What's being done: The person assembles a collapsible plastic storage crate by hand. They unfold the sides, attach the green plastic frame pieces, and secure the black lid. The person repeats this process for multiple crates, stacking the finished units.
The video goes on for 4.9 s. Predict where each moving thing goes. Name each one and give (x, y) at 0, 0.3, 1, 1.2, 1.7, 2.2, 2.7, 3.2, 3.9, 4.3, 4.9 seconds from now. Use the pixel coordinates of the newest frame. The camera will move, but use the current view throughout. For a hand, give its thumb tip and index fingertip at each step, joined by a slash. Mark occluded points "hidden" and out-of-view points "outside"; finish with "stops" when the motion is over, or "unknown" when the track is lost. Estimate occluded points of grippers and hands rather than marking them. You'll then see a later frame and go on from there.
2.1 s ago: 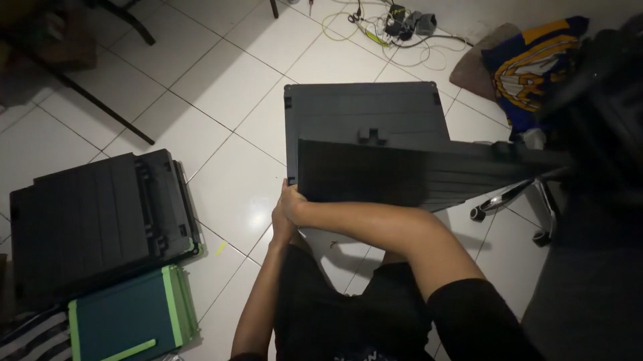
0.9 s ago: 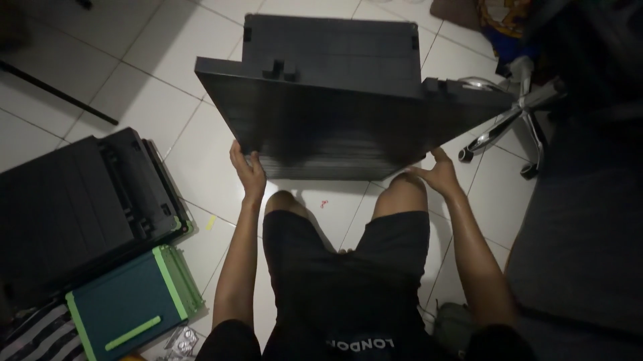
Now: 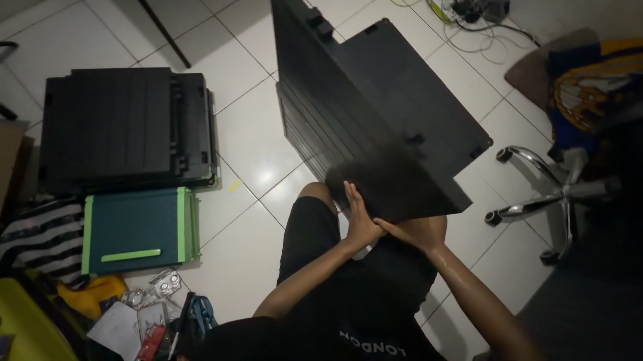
black ribbed plastic panel: (357, 140) (345, 137) (339, 135) (341, 136) (364, 144) (357, 152) (356, 156) (360, 111) (279, 156) (266, 170) (255, 173)
black plastic storage crate: (417, 105) (417, 105) (417, 105) (417, 105) (417, 105) (417, 105) (412, 105) (429, 137) (387, 92) stops
left hand: (391, 222)/(349, 184) (390, 216)/(347, 182) (390, 223)/(353, 188) (390, 224)/(349, 187) (308, 154)/(300, 135) (281, 95)/(279, 89) (274, 87)/(284, 91) (268, 98)/(271, 97) (208, 179)/(224, 163) (201, 188)/(213, 175) (196, 195)/(206, 185)
right hand: (375, 225)/(389, 195) (374, 218)/(377, 191) (376, 204)/(377, 189) (385, 187)/(384, 175) (391, 70)/(395, 69) (280, 49)/(303, 19) (297, 71)/(311, 52) (324, 33)/(356, 9) (342, 151)/(339, 139) (336, 190)/(327, 175) (354, 151)/(350, 145)

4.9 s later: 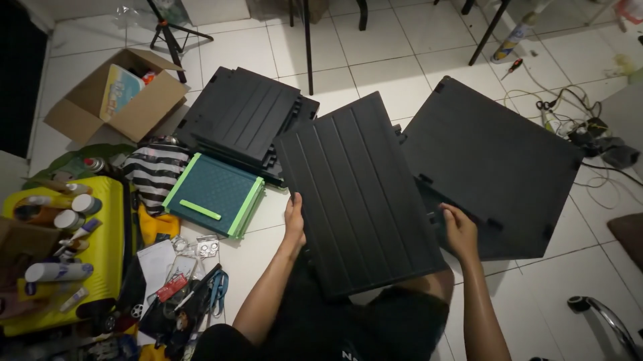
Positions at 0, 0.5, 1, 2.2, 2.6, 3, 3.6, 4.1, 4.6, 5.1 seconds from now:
black ribbed plastic panel: (357, 196) (348, 203) (337, 199) (292, 141) (256, 119) (251, 117) (265, 115) stops
left hand: (297, 195)/(303, 190) (293, 203)/(297, 199) (325, 229)/(320, 217) (262, 177)/(256, 172) (249, 154)/(241, 151) (250, 150)/(240, 154) (308, 185)/(299, 173) (403, 211)/(402, 201) (419, 182)/(435, 157) (420, 192)/(436, 162)
right hand: (447, 214)/(443, 208) (420, 240)/(421, 230) (410, 231)/(410, 225) (358, 143)/(355, 143) (315, 145)/(324, 138) (301, 143)/(307, 136) (340, 194)/(339, 186) (442, 224)/(439, 216) (471, 240)/(473, 231) (496, 207)/(515, 211)

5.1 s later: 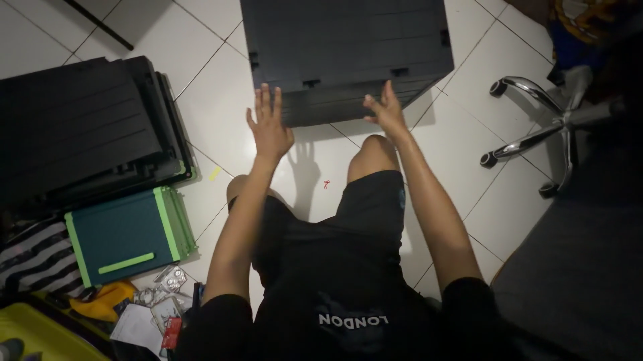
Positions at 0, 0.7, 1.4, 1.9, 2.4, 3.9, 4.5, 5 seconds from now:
black plastic storage crate: (347, 45) (320, 68) (327, 67) (315, 56) (320, 53) (351, 34) (346, 40) (346, 40)
teal door with green trim: hidden hidden (206, 82) (206, 82) (206, 82) (206, 82) (292, 126) (290, 141)
left hand: (284, 129)/(277, 88) (272, 123)/(262, 102) (334, 171)/(318, 139) (360, 179)/(363, 164) (255, 106)/(258, 65) (274, 117)/(250, 101) (278, 115)/(247, 103) (274, 112)/(244, 101)
right hand: (368, 96)/(391, 83) (343, 136)/(367, 108) (358, 113)/(375, 90) (351, 96)/(384, 56) (336, 127)/(343, 97) (324, 138)/(351, 111) (327, 133)/(351, 110) (331, 166)/(337, 152)

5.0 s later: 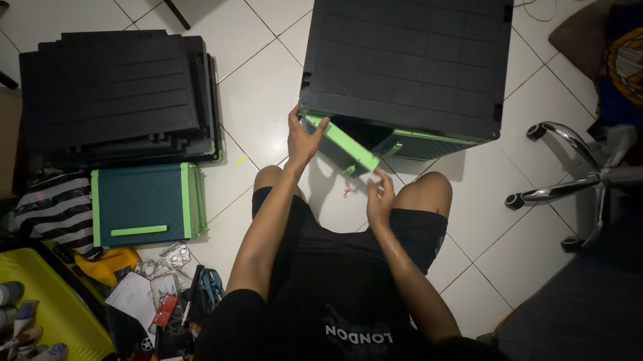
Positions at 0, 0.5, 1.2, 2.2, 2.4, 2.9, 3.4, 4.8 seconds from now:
teal door with green trim: (340, 148) (320, 161) (317, 179) (317, 179) (317, 179) (317, 179) (317, 179) (326, 177)
left hand: (328, 120)/(300, 104) (321, 129)/(303, 104) (325, 108)/(309, 131) (328, 105)/(307, 125) (326, 104)/(307, 126) (326, 105)/(309, 128) (326, 115)/(310, 126) (299, 137)/(310, 136)
right hand: (369, 181)/(376, 169) (348, 178)/(350, 176) (311, 132)/(315, 132) (315, 135)/(317, 134) (315, 135)/(314, 131) (318, 130)/(314, 130) (314, 126)/(312, 124) (307, 139)/(321, 133)

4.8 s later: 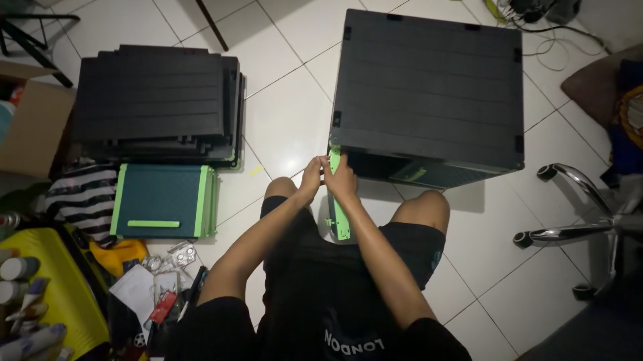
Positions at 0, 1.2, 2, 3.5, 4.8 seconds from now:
teal door with green trim: (339, 199) (341, 192) (226, 183) (167, 215) (171, 203)
left hand: (317, 158)/(328, 158) (303, 178)/(312, 176) (170, 247)/(183, 232) (180, 266)/(173, 267) (258, 213)/(247, 204)
right hand: (325, 161)/(338, 156) (319, 161)/(329, 145) (283, 177)/(281, 158) (228, 215)/(230, 185) (303, 219)/(302, 200)

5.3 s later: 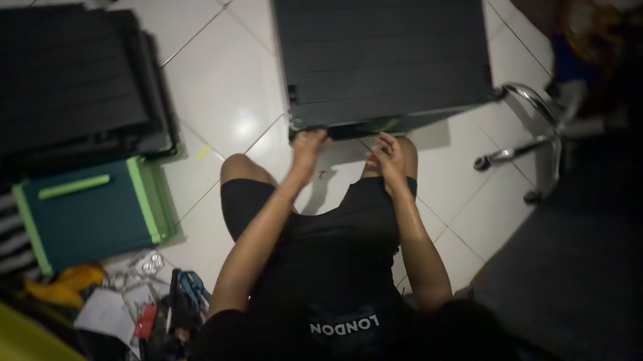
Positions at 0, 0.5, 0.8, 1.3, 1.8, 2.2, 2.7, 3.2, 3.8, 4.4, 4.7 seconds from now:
black plastic storage crate: (382, 60) (382, 60) (382, 60) (382, 60) (382, 60) (382, 60) (368, 39) (358, 14) (369, 4) stops
teal door with green trim: (427, 120) (427, 120) (415, 112) (417, 119) (426, 128) (405, 139) (404, 135) (379, 147) (375, 148) (367, 154) (366, 153)
left hand: (321, 132)/(320, 128) (301, 91)/(293, 80) (346, 100)/(335, 93) (466, 255)/(484, 241) (529, 335)/(560, 324) (419, 121)/(410, 111) (387, 85)/(372, 85) (375, 83)/(363, 79) (417, 93)/(408, 94) (409, 94)/(399, 100) (409, 95)/(398, 101)
right hand: (376, 149)/(381, 135) (383, 125)/(401, 113) (378, 115)/(399, 105) (380, 134)/(398, 126) (391, 148)/(406, 142) (377, 169)/(384, 159) (436, 106)/(470, 103) (409, 109)/(429, 107) (411, 101)/(423, 102) (405, 101)/(417, 102) (403, 103)/(416, 103)

